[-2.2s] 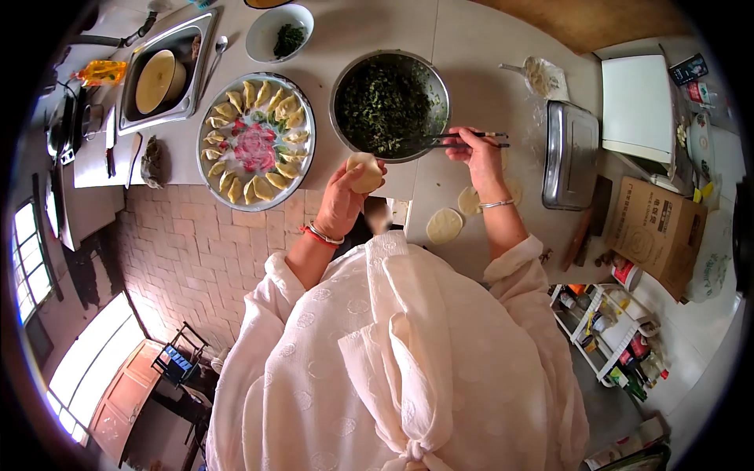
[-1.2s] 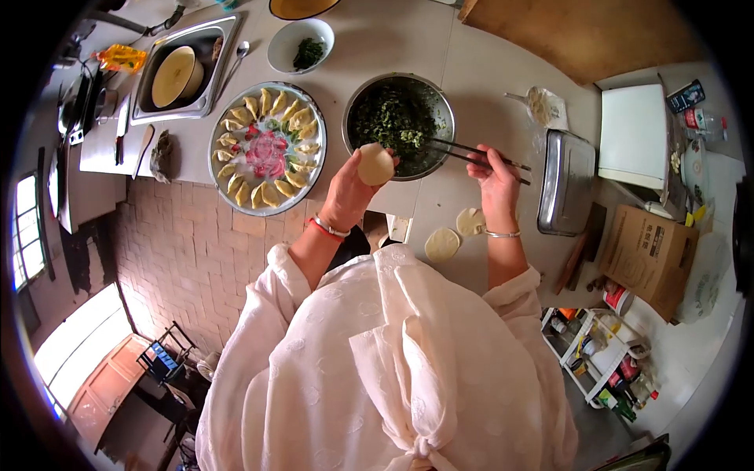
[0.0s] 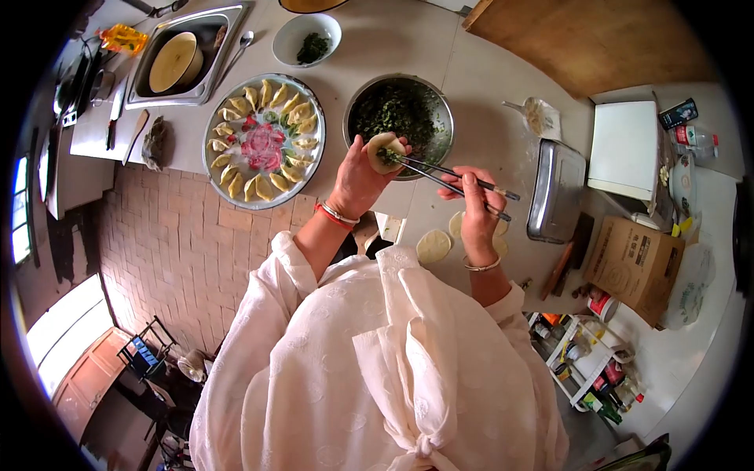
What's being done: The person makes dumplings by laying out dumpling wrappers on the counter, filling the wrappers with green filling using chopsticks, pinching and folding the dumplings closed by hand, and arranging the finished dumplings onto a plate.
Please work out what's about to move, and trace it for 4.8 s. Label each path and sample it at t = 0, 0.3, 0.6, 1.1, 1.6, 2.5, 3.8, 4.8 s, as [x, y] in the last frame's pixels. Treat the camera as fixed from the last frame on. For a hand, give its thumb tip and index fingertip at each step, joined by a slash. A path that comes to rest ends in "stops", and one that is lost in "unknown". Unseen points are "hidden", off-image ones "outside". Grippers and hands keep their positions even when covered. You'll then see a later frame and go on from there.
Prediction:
pair of dark chopsticks: [457, 185] [483, 155] [467, 156] [452, 160] [474, 170] [443, 206] [476, 183] [467, 188]
round dumpling wrapper: [385, 153] [376, 156] [352, 173] [361, 168] [370, 162] [390, 142] [393, 147] [381, 155]
left hand: [359, 133]/[396, 133] [350, 138]/[385, 137] [329, 158]/[361, 156] unknown
right hand: [472, 174]/[459, 169] [499, 152]/[487, 146] [470, 145]/[462, 143] [467, 156]/[457, 153] [491, 168]/[481, 162] [438, 199]/[438, 189] [504, 184]/[489, 175] [489, 181]/[474, 175]

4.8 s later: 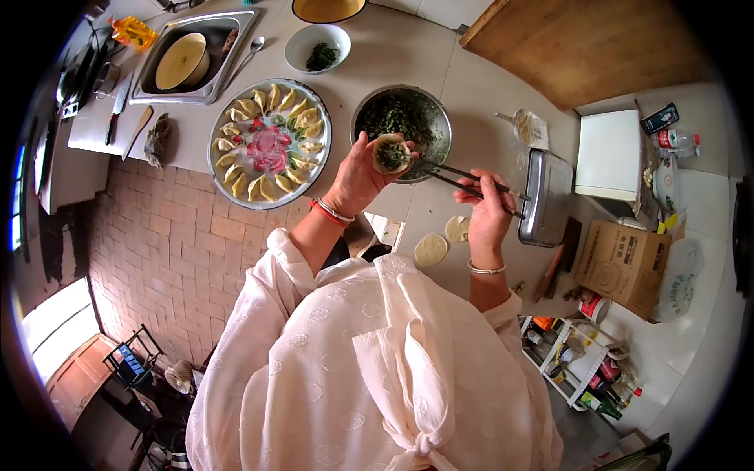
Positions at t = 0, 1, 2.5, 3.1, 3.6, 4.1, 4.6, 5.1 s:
pair of dark chopsticks: [469, 184] [452, 170] stops
round dumpling wrapper: [390, 154] [405, 184] [418, 208] [415, 209] [404, 196] [426, 203] [420, 217] [424, 220]
left hand: [364, 130]/[403, 135] [374, 149]/[423, 160] [428, 232]/[439, 203] [405, 204]/[433, 183] [382, 166]/[424, 172] [411, 173]/[446, 185] [432, 236]/[441, 205] [425, 218]/[433, 208]
right hand: [489, 177]/[475, 172] [431, 213]/[430, 199] [431, 220]/[440, 221] [451, 221]/[456, 216] [425, 204]/[427, 191] [434, 225]/[440, 219] [436, 228]/[441, 225] [428, 220]/[432, 215]

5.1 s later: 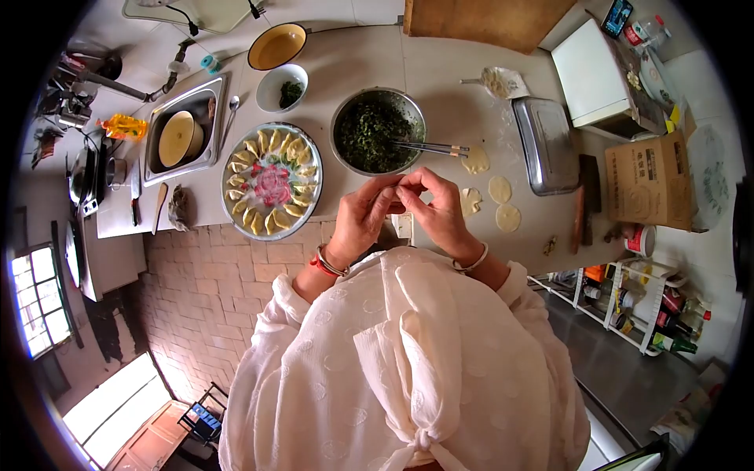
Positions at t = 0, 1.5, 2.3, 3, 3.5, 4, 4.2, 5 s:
round dumpling wrapper: [395, 192] [412, 189] [429, 192] [446, 202] [455, 203] [444, 187] [438, 181] [415, 152]
left hand: [392, 189]/[401, 180] [401, 182]/[414, 176] [400, 179]/[449, 163] [431, 198]/[455, 190] [449, 196]/[469, 194] [453, 212]/[478, 210] [451, 215]/[478, 217] [365, 131]/[427, 119]
right hand: [398, 191]/[402, 185] [423, 190]/[429, 186] [457, 191]/[446, 191] [452, 204]/[459, 205] [464, 208]/[475, 206] [461, 221]/[452, 192] [458, 220]/[446, 199] [485, 147]/[471, 137]

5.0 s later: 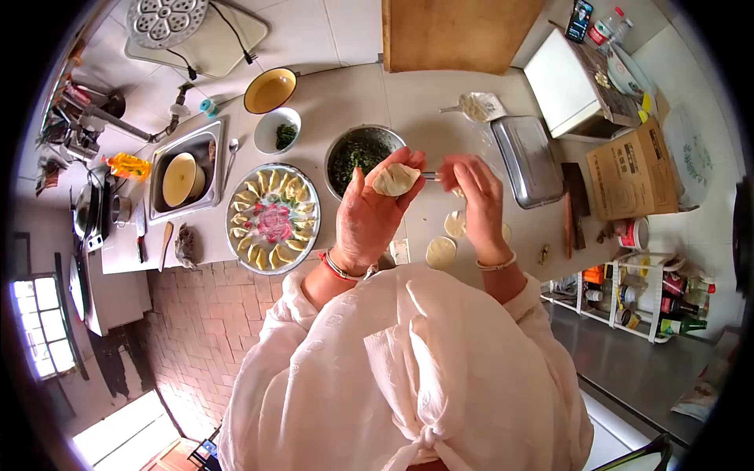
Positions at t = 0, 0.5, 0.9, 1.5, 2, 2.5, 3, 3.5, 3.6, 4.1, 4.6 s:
round dumpling wrapper: [396, 179] [398, 200] [391, 208] [413, 223] [411, 234] [409, 244] [400, 244] [387, 233] [381, 234] [360, 222] [309, 232]
left hand: [352, 164]/[403, 149] [374, 199]/[405, 168] [395, 218]/[372, 163] [423, 234]/[412, 179] [422, 244]/[413, 184] [421, 256]/[405, 190] [416, 258]/[398, 194] [400, 246]/[381, 189] [395, 244]/[376, 187] [384, 247]/[362, 194] [318, 238]/[304, 213]
right hand: [456, 167]/[444, 160] [416, 191]/[420, 190] [417, 209]/[421, 181] [434, 210]/[421, 207] [425, 228]/[415, 208] [416, 246]/[409, 230] [409, 234]/[401, 233] [388, 222]/[385, 221] [383, 221]/[380, 219] [359, 226]/[360, 224] [305, 231]/[301, 219]

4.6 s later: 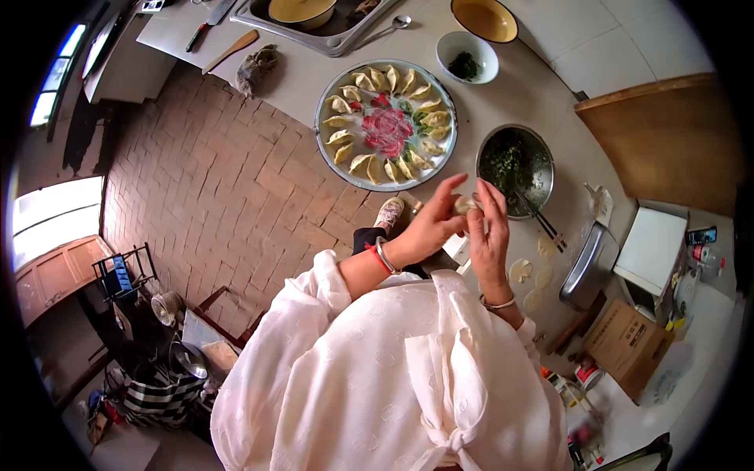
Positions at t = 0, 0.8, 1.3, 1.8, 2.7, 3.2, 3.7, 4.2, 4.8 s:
round dumpling wrapper: [467, 206] [372, 97] [372, 93] [370, 97] hidden hidden hidden hidden [373, 98]
round dumpling wrapper: [543, 277] [543, 277] [543, 277] [543, 277] [543, 277] [543, 277] [551, 275] [526, 273] [466, 235]
left hand: [469, 218]/[467, 177] [365, 178]/[367, 163] [362, 167]/[365, 153] [364, 164]/[368, 152] [365, 105]/[384, 84] [371, 106]/[381, 94] [527, 258]/[533, 256] [535, 261]/[541, 267] [473, 229]/[481, 228]
right hand: [471, 206]/[474, 189] [374, 94]/[378, 94] [374, 96]/[375, 91] [377, 95]/[379, 93] [453, 146]/[456, 140] [552, 301]/[551, 301] [553, 279]/[555, 280] [535, 277]/[543, 270] [548, 248]/[552, 241]

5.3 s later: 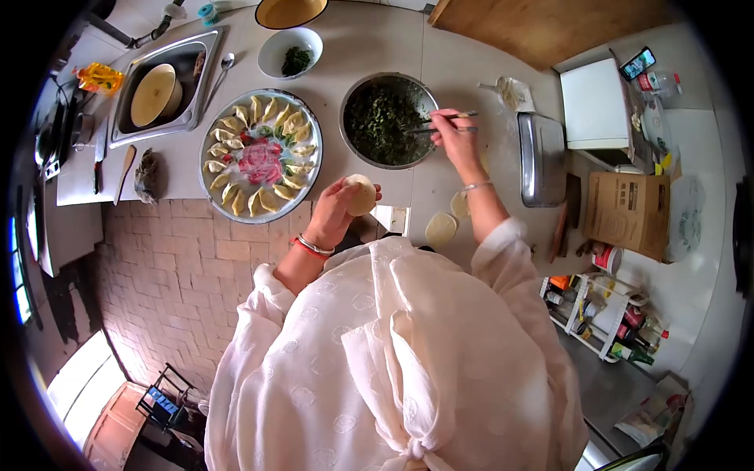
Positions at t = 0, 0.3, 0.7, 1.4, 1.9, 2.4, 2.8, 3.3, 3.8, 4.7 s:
pair of dark chopsticks: [441, 124] [447, 121] [446, 141] [452, 142] [466, 142] [445, 186] [467, 152] [474, 156] [475, 169] [471, 156]
round dumpling wrapper: [359, 194] [376, 178] [380, 173] [383, 165] [389, 136] [392, 132] [388, 129] [398, 134] [391, 147] [373, 153]
left hand: [355, 183]/[367, 181] [371, 168]/[382, 167] [373, 167]/[383, 164] [371, 155]/[385, 151] [355, 121]/[386, 118] [359, 118]/[394, 114] [355, 115]/[391, 110] [361, 117]/[401, 114] [357, 126]/[399, 125] [340, 133]/[382, 131]
right hand: [436, 114]/[430, 115] [445, 111]/[437, 111] [448, 129]/[439, 130] [465, 131]/[455, 131] [482, 133]/[468, 130] [443, 182]/[440, 170] [486, 147]/[472, 142] [495, 155]/[480, 147] [501, 167]/[486, 162] [498, 152]/[482, 148]

